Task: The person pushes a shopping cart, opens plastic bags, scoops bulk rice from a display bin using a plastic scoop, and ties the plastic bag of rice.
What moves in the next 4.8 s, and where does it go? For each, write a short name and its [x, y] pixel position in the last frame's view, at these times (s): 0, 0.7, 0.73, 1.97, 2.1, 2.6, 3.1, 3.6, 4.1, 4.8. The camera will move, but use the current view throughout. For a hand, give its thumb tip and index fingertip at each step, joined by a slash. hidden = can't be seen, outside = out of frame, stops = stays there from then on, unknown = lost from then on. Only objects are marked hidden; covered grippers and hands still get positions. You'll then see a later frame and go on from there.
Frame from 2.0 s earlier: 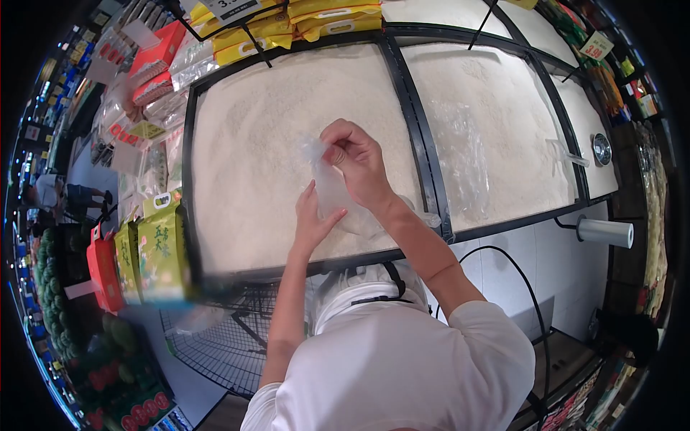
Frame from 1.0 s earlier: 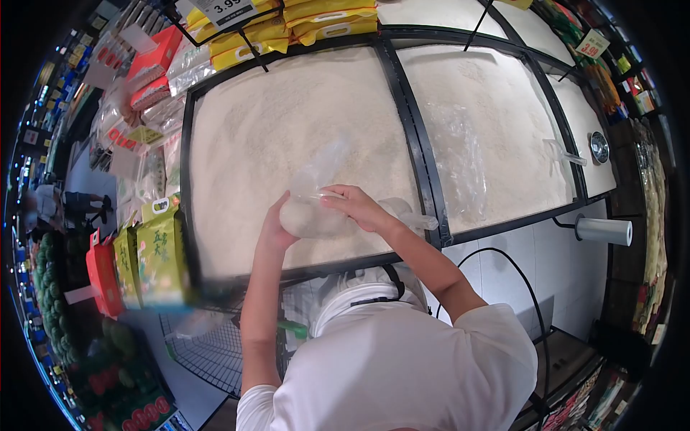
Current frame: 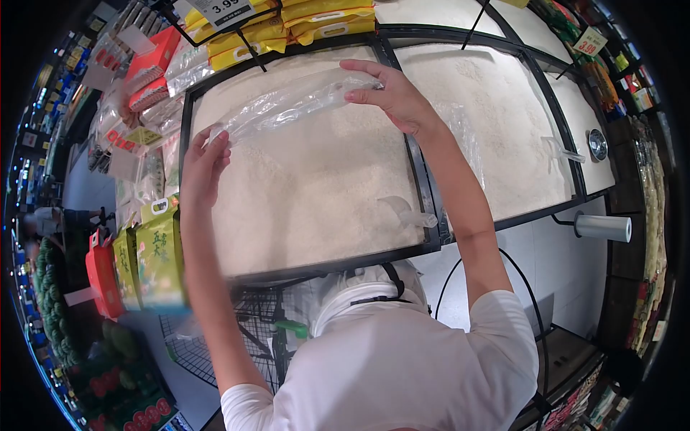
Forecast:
clear plastic bag: [293, 121] [291, 121] [291, 121] [285, 123] [285, 122] [266, 124] [274, 171] [279, 186] [229, 240] [216, 252]
left hand: [224, 135]/[222, 128] [223, 135]/[216, 119] [221, 134]/[214, 119] [185, 128]/[183, 122] [181, 131]/[182, 124] [276, 131]/[256, 115] [252, 187]/[252, 193] [302, 208]/[266, 187] [232, 244]/[222, 239] [222, 258]/[205, 250]
right hand: [345, 99]/[342, 67] [342, 72]/[352, 79] [342, 71]/[352, 76] [356, 63]/[361, 63] [364, 54]/[368, 57] [282, 125]/[272, 103] [296, 152]/[286, 140] [278, 181]/[272, 172] [273, 263]/[268, 244] [359, 246]/[353, 233]

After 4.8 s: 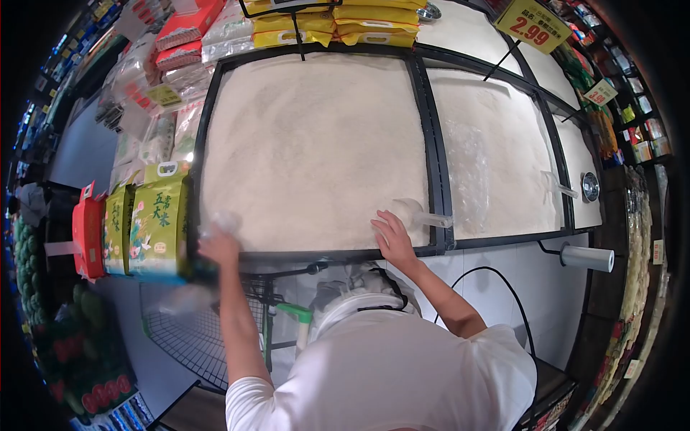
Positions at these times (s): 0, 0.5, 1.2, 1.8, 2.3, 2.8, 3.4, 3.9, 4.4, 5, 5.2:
right hand: [378, 236]/[375, 222] [342, 209]/[349, 190] [370, 180]/[353, 176] [372, 175]/[352, 171] [326, 176]/[331, 164] [347, 204]/[337, 194] [356, 180]/[345, 184] [350, 175]/[340, 172] [358, 178]/[352, 167] [395, 206]/[395, 184] [416, 220]/[425, 214]

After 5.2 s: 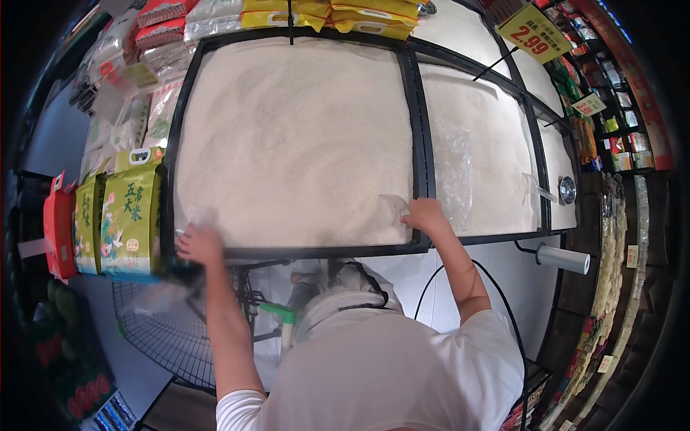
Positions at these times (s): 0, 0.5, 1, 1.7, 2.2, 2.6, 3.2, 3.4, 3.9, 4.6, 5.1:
clear plastic scoop: [396, 211] [405, 196] [336, 152] [365, 169] [352, 150] [283, 91] [309, 68] [342, 68] [380, 74] [263, 66] [265, 95]
right hand: [403, 219]/[412, 213] [427, 211]/[439, 210] [344, 167]/[346, 179] [380, 192]/[389, 183] [365, 178]/[371, 156] [302, 119]/[307, 98] [304, 93]/[319, 85] [334, 90]/[349, 86] [372, 93]/[385, 90] [280, 83]/[280, 67] [298, 100]/[285, 89]

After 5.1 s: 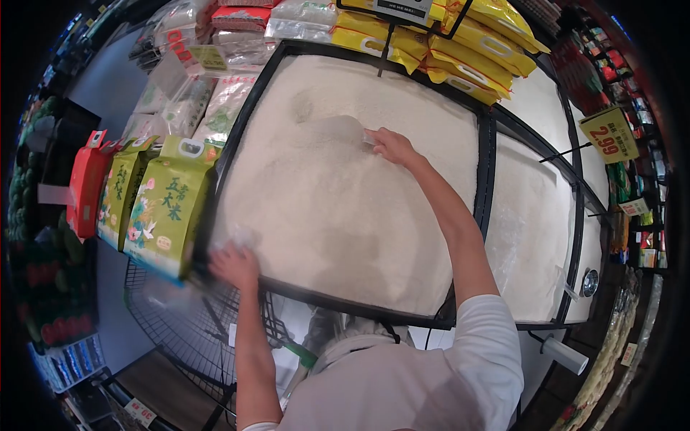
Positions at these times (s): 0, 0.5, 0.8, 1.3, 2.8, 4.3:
clear plastic scoop: [343, 131] [386, 206] [414, 234] [345, 149] [355, 226] [423, 205]
right hand: [376, 150]/[365, 133] [424, 220]/[413, 202] [452, 246]/[442, 230] [375, 173]/[368, 150] [399, 227]/[376, 217] [439, 234]/[442, 218]

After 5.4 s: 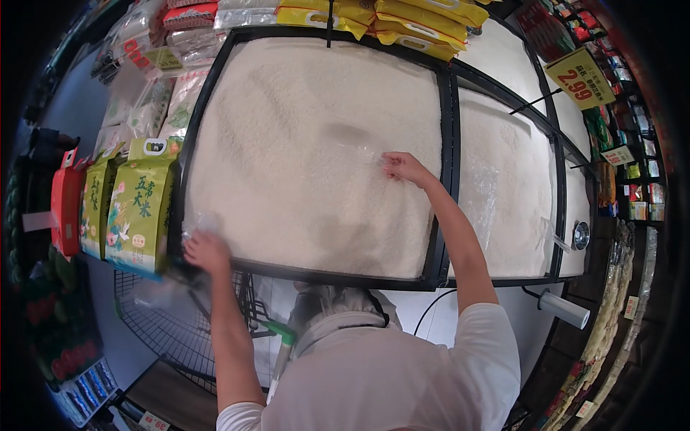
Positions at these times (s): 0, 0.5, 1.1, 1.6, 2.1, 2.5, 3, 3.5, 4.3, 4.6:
clear plastic scoop: [356, 152] [396, 153] [425, 230] [398, 244] [412, 247] stops
right hand: [384, 169]/[382, 157] [412, 173]/[411, 166] [448, 259]/[451, 242] [417, 255]/[416, 251] [400, 237]/[391, 214] [397, 234]/[379, 214] [377, 250]/[366, 232] [276, 339]/[267, 325] [267, 346]/[257, 339] [269, 344]/[260, 337]

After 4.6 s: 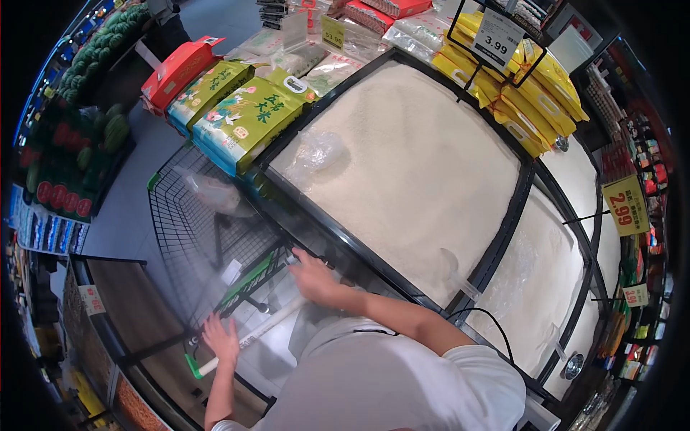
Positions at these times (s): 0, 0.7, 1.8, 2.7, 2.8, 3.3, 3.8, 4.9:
clear plastic bag: [318, 153] [318, 153] [318, 153] [318, 153] [318, 153] [318, 153] [321, 147] [492, 178]
wire shopping cart with green trim: [219, 242] [216, 243] [216, 247] [211, 245] [210, 246] [206, 238] [199, 233] [296, 221]
left hand: [232, 323]/[217, 315] [230, 324]/[218, 317] [239, 331]/[223, 319] [225, 320]/[213, 310] [224, 318]/[211, 307] [219, 314]/[204, 302] [220, 314]/[203, 300] [464, 196]/[476, 181]
right hand: [298, 281]/[293, 270] [293, 281]/[290, 266] [298, 283]/[297, 268] [282, 266]/[283, 257] [280, 264]/[280, 254] [286, 225]/[294, 199] [322, 152]/[333, 147] [505, 204]/[499, 197]

